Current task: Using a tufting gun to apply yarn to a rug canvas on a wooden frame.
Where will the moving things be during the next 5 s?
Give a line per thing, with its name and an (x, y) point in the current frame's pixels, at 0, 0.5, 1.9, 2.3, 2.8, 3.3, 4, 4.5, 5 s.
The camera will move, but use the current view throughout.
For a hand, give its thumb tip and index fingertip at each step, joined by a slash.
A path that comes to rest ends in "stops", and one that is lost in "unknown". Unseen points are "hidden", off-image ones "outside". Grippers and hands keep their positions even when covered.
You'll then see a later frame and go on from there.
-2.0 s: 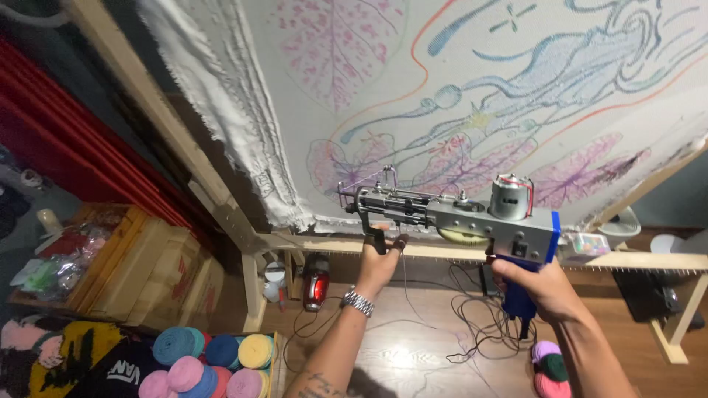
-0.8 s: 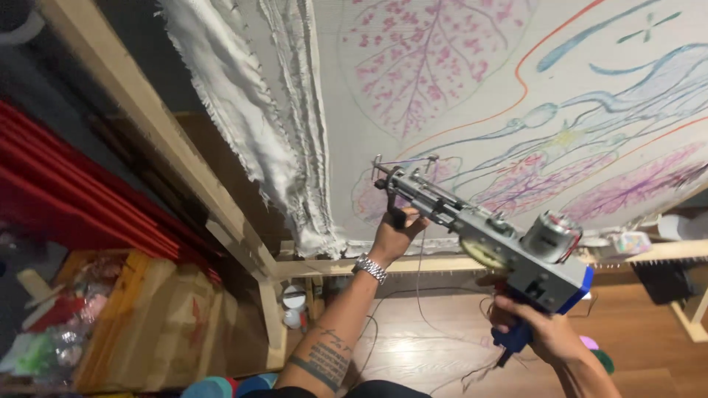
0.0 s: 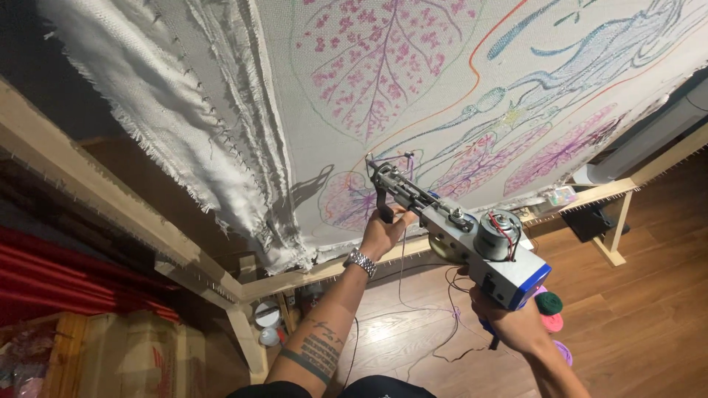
silver and blue tufting gun: (465, 237) (461, 233) (454, 233) (433, 220) (410, 209) (407, 202) (408, 195) (411, 190) (414, 185)
left hand: (411, 214)/(410, 215) (407, 211)/(406, 209) (399, 207)/(393, 212) (384, 193)/(379, 205) (340, 169)/(331, 169) (335, 165)/(330, 160) (336, 156)/(330, 155) (341, 150)/(331, 150) (341, 145)/(329, 144)
right hand: (465, 343)/(473, 353) (476, 369)/(479, 367) (451, 296)/(445, 273) (429, 284)/(424, 261) (404, 270)/(405, 256) (404, 260)/(403, 247) (407, 254)/(406, 238) (412, 251)/(411, 234) (413, 248)/(411, 234)

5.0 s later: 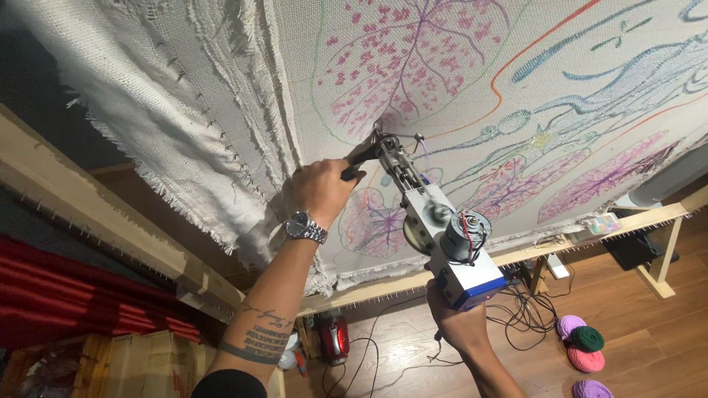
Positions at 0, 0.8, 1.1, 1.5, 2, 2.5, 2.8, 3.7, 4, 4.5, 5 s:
silver and blue tufting gun: (436, 219) (443, 212) (447, 208) (447, 206) (447, 204) (452, 200) (453, 199) (456, 194) (457, 190) (460, 183) (462, 176)
left hand: (359, 173)/(348, 171) (363, 169)/(350, 168) (362, 163)/(348, 165) (362, 160)/(346, 160) (362, 157)/(345, 157) (359, 149)/(346, 148) (359, 149)/(348, 148) (364, 137)/(347, 135) (361, 133)/(347, 131) (362, 124)/(346, 124) (364, 112)/(345, 114)
right hand: (432, 287)/(431, 271) (443, 281)/(437, 263) (440, 280)/(438, 261) (441, 278)/(437, 260) (441, 275)/(438, 258) (439, 275)/(439, 252) (440, 275)/(439, 252) (443, 270)/(441, 249) (443, 269)/(440, 246) (439, 266)/(438, 242) (438, 259)/(436, 237)

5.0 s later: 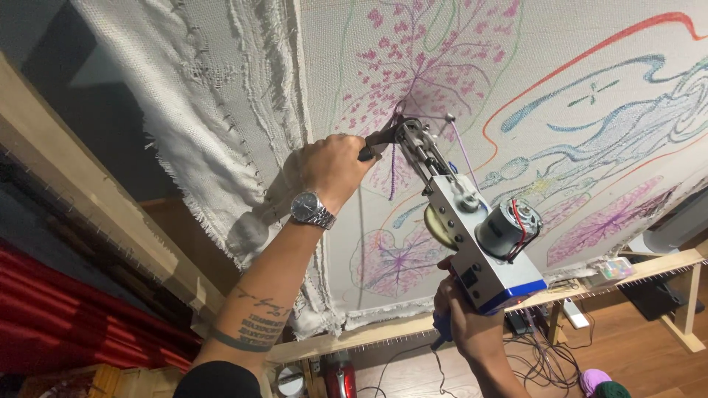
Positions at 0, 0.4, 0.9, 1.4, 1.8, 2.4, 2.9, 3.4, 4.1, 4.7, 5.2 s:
silver and blue tufting gun: (464, 211) (469, 202) (470, 200) (474, 193) (483, 186) (502, 172) (507, 167) (519, 160) (556, 181) (628, 252) outside
left hand: (376, 155)/(360, 157) (375, 153)/(363, 148) (372, 143)/(362, 141) (381, 132)/(363, 130) (388, 122)/(369, 118) (396, 114)/(382, 114) (404, 111)/(385, 111) (402, 93)/(385, 96) (430, 125)/(417, 128) (539, 236)/(536, 210) (580, 225)/(604, 199)
right hand: (444, 286)/(442, 266) (458, 279)/(453, 258) (454, 275)/(448, 253) (450, 270)/(447, 251) (459, 263)/(459, 243) (490, 255)/(484, 233) (497, 246)/(489, 226) (500, 240)/(496, 224) (544, 261)/(541, 242) (637, 347)/(638, 321) outside

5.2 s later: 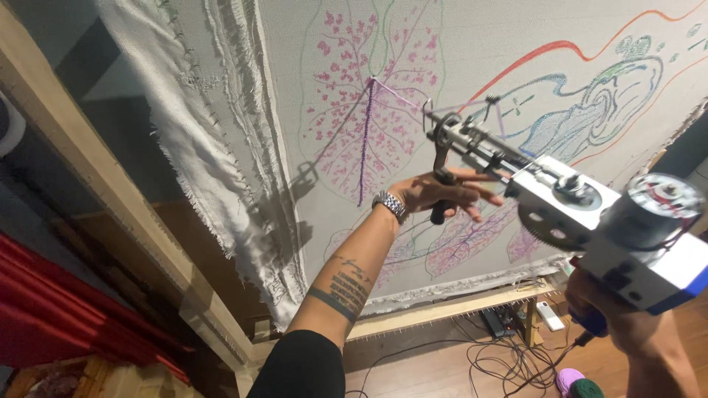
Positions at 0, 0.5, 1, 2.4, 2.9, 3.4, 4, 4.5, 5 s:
silver and blue tufting gun: (561, 207) (571, 203) (581, 219) (525, 270) (500, 262) (405, 214) (395, 246) (388, 260) (400, 273)
left hand: (472, 193)/(499, 177) (388, 78)/(401, 77) (378, 141)/(381, 138) (449, 279)/(446, 255) (437, 253)/(440, 265) (358, 213)/(354, 243) (376, 247)/(377, 240) (368, 256)/(367, 255) (366, 258)/(363, 268)
right hand: (577, 284)/(580, 265) (573, 279)/(570, 239) (588, 299)/(597, 300) (560, 335)/(568, 338) (630, 354)/(565, 310) outside outside/(707, 277) unknown

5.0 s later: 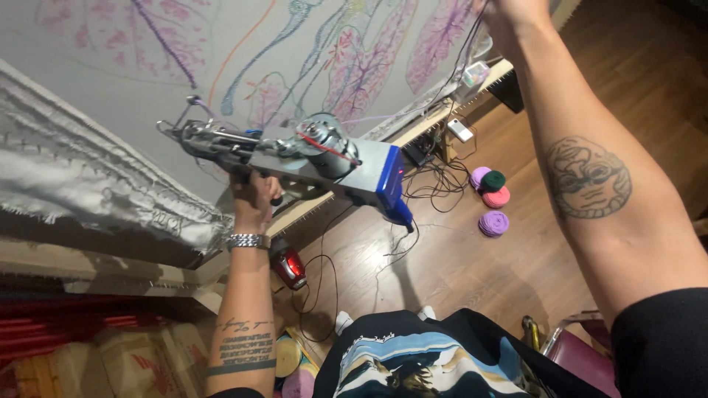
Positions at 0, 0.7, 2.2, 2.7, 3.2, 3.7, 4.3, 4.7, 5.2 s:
silver and blue tufting gun: (304, 166) (356, 123) (387, 112) (379, 116) (358, 125) (354, 120) (329, 107) (287, 106) (278, 105)
left hand: (258, 163)/(260, 176) (287, 150)/(298, 158) (304, 135)/(316, 134) (302, 136)/(314, 128) (292, 138)/(296, 133) (299, 135)/(297, 127) (283, 119)/(282, 119) (247, 108)/(249, 126) (232, 105)/(234, 124)
right hand: (444, 34)/outside (383, 164)/(395, 164) (421, 172)/(417, 164) (405, 174)/(399, 167) (378, 180)/(369, 170) (365, 178)/(373, 180) (334, 158)/(335, 162) (301, 152)/(308, 149) (301, 152)/(310, 139)

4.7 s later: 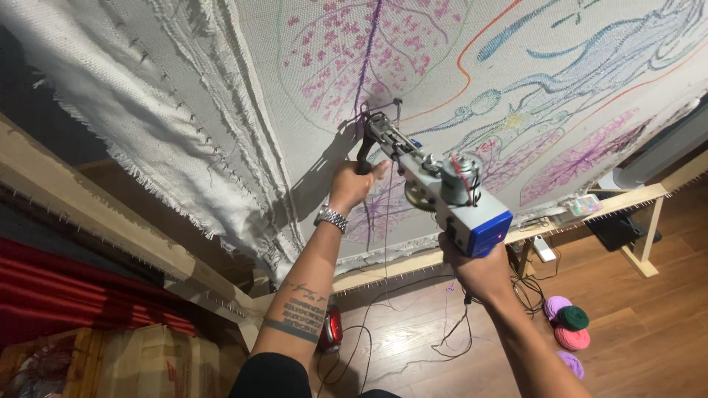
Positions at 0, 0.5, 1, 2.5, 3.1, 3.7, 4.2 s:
silver and blue tufting gun: (434, 184) (424, 179) (419, 179) (423, 178) (441, 180) (501, 213) (541, 221)
left hand: (385, 167)/(377, 181) (373, 160)/(365, 176) (377, 154)/(371, 172) (365, 145)/(351, 168) (370, 160)/(367, 173) (439, 196)/(446, 192) (456, 196)/(466, 189)
right hand: (444, 239)/(451, 237) (441, 237)/(451, 226) (446, 237)/(457, 226) (442, 235)/(443, 215) (453, 246)/(458, 233) (517, 292)/(522, 267) (540, 311)/(542, 279)

